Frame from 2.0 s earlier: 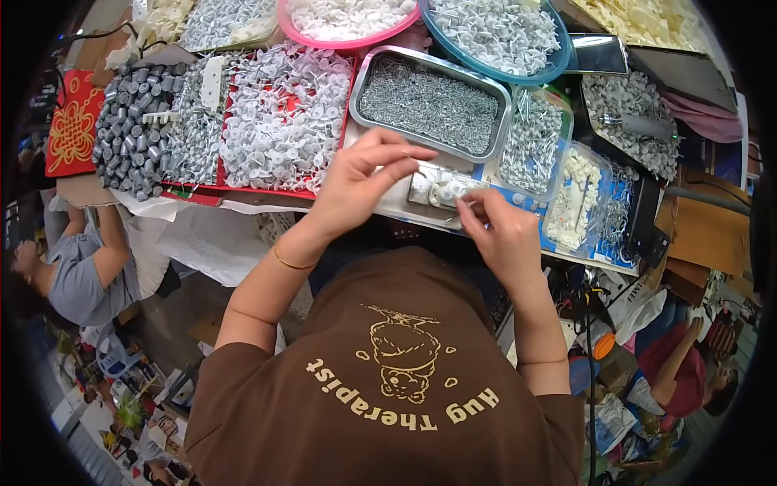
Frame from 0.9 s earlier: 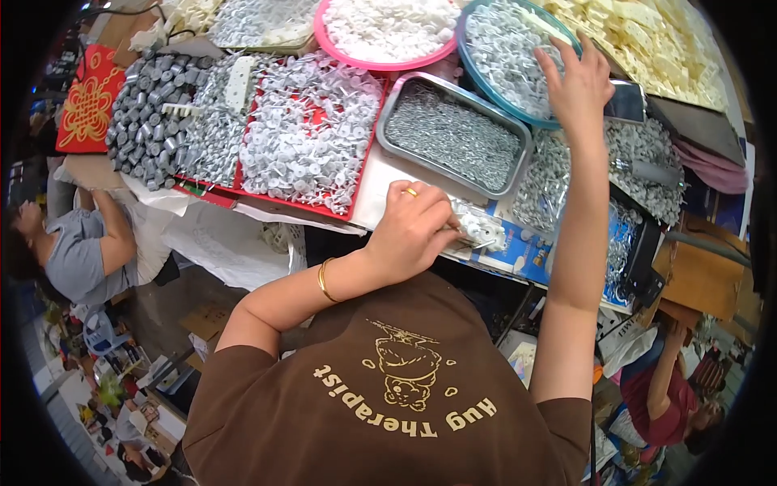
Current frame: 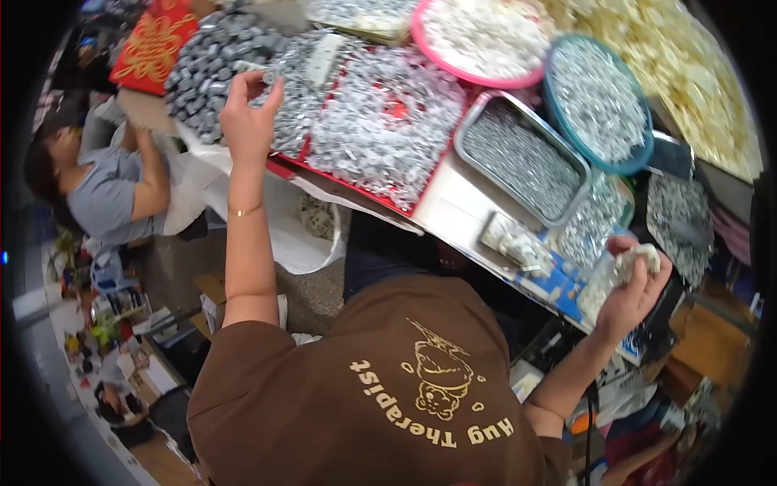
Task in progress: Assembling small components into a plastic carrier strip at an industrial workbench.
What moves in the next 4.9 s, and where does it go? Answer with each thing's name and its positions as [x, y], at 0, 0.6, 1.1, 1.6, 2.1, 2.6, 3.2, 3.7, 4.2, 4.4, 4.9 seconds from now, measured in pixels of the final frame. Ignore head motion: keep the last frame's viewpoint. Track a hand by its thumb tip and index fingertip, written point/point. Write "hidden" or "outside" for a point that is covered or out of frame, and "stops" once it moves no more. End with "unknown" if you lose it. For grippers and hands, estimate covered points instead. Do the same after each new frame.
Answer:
white perforated plastic cover: [636, 259] [595, 256] [586, 277] [570, 271] [520, 248] [526, 249] stops
gray metal flywheel: [263, 87] [538, 260] hidden hidden hidden hidden hidden hidden hidden hidden hidden
left hand: [279, 82]/[263, 76] [525, 267]/[548, 254] [525, 267]/[551, 255] [499, 258]/[516, 224] [491, 251]/[493, 235] [506, 263]/[523, 234] stops
right hand: [642, 257]/[645, 242] [592, 252]/[591, 247] [575, 264]/[576, 258] [565, 273]/[587, 255] [515, 263]/[529, 237] [533, 271]/[548, 242] [534, 272]/[549, 244] [533, 273]/[548, 246] [535, 271]/[550, 244] [533, 272]/[548, 245] [529, 271]/[548, 236]

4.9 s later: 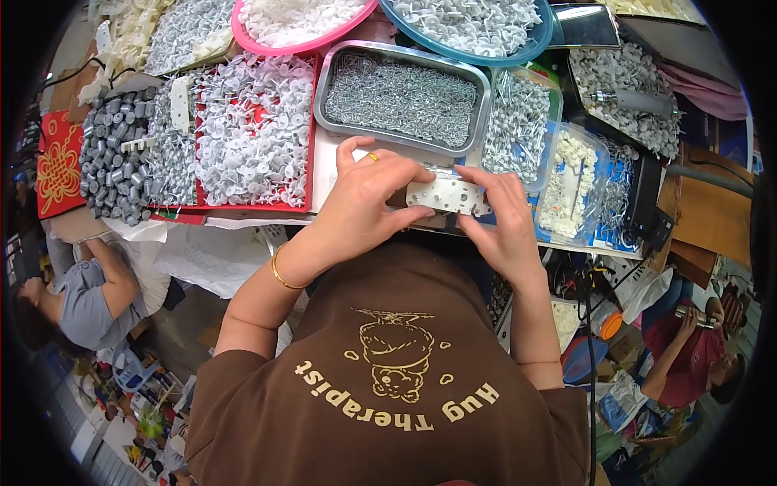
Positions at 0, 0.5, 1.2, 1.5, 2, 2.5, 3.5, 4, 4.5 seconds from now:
left hand: [423, 216]/[427, 185] [426, 218]/[426, 186] [429, 220]/[439, 178] [410, 208]/[424, 182] [428, 209]/[422, 175] [415, 202]/[422, 174] [419, 209]/[419, 180] [420, 209]/[426, 180] [392, 114]/[385, 109]
right hand: [460, 213]/[463, 169] [458, 213]/[467, 183] [460, 206]/[466, 180] [456, 207]/[466, 181] [466, 212]/[475, 181] [443, 239]/[455, 216] [530, 173]/[524, 171] [564, 166]/[568, 167] [479, 217]/[481, 213]

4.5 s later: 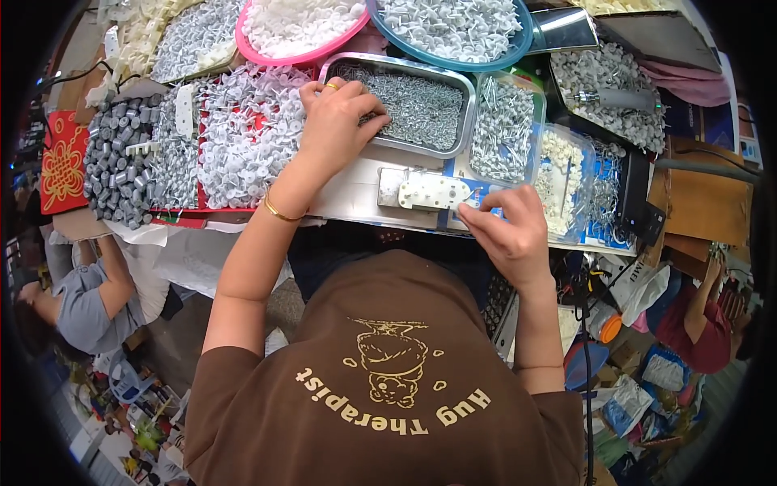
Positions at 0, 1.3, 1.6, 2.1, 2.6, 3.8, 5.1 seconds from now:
gray electric screwdriver: [622, 100] [622, 100] [622, 100] [622, 100] [622, 100] [622, 100] [668, 123]
left hand: [386, 121]/[378, 116] [398, 191]/[406, 184] [395, 122]/[390, 119] [392, 132]/[388, 131] [407, 208]/[404, 201] [411, 167]/[421, 160] [401, 111]/[403, 112]
right hand: [470, 214]/[472, 209] [455, 143]/[462, 140] [433, 130]/[441, 122] [459, 135]/[462, 131] [469, 188]/[472, 183] [441, 132]/[445, 125] [683, 103]/[658, 91]

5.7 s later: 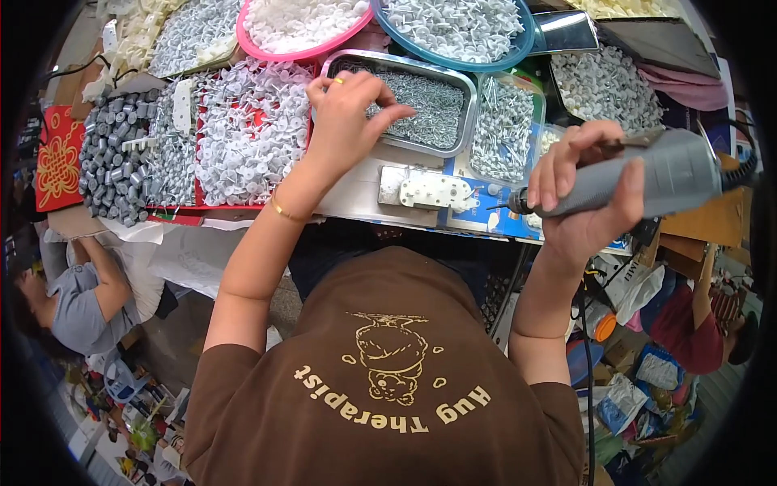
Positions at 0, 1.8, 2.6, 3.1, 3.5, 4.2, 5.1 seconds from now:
white perforated plastic cover: [435, 190] [458, 194] hidden hidden [432, 192] [434, 191] [209, 246]
white plastic housing with gears: hidden hidden hidden hidden hidden [432, 201] [207, 256]
gray electric screwdriver: [631, 180] [570, 185] [496, 178] [507, 195] [550, 206] [655, 117] [617, 103]
left hand: [401, 109]/[388, 108] [453, 213]/[461, 176] [420, 205]/[406, 174] [415, 211]/[411, 179] [437, 220]/[432, 178] [404, 218]/[404, 158] [192, 248]/[196, 233]
right hand: [653, 166]/[575, 139] [559, 187]/[499, 154] [396, 240]/[394, 186] [420, 263]/[416, 200] [511, 236]/[443, 168] [664, 96]/[644, 90] [598, 155]/[604, 155]

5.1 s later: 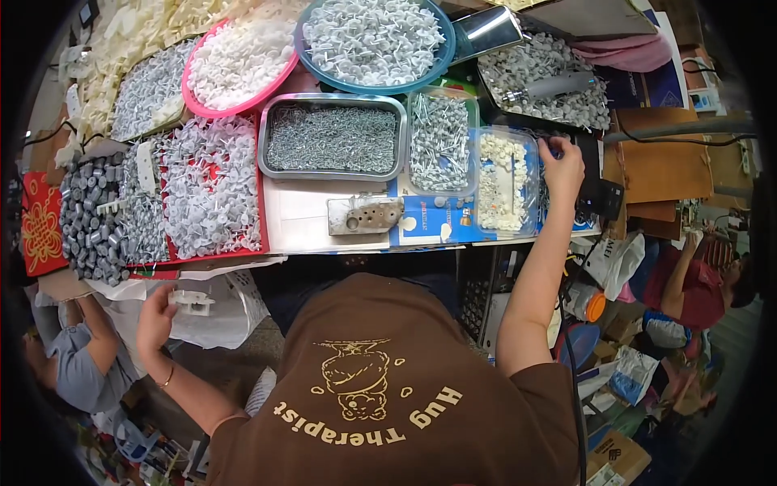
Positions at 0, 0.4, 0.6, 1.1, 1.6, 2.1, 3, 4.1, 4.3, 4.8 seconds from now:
white plastic housing shell: [146, 166] [146, 166] [146, 166] [146, 166] [133, 165] [384, 216] [382, 213] [371, 217] stops
thin metal axle rod: hidden hidden hidden hidden [473, 173] [417, 197] hidden [390, 234] stops
left hand: [175, 301]/[177, 286] [169, 200]/[157, 185] [169, 197]/[165, 190] [169, 187]/[165, 189] [149, 163]/[132, 166] [378, 231]/[375, 221] [381, 231]/[370, 225] [197, 152]/[194, 159] [253, 175]/[253, 162] [376, 217]/[373, 209]
right hand: [547, 142]/[554, 140] [555, 145]/[562, 146] [577, 146]/[577, 146] [536, 145]/[530, 150] [510, 151]/[501, 159] [458, 173]/[448, 185] [389, 252]/[403, 242] [398, 207]/[404, 196] [396, 209]/[403, 202] [419, 74]/[426, 68]

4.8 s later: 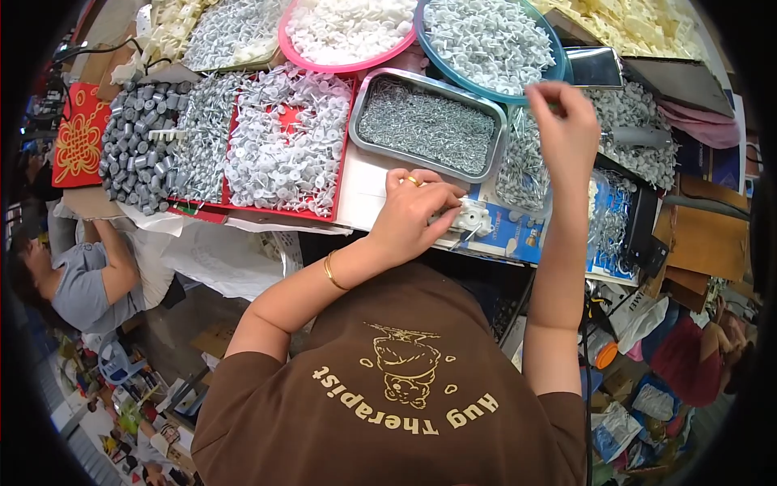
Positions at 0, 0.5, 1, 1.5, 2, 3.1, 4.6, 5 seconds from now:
left hand: [452, 214]/[453, 207] [341, 55]/[338, 51] [348, 49]/[343, 43] [406, 104]/[407, 94] [422, 174]/[429, 167] [383, 81]/[380, 69] [444, 202]/[441, 199] [454, 215]/[444, 207]
right hand: [531, 91]/[537, 87] [523, 58]/[537, 69] [508, 147]/[516, 146] [510, 164]/[514, 150] [526, 172]/[533, 158] [535, 178]/[535, 180] [452, 132]/[459, 129] [445, 127]/[454, 124]

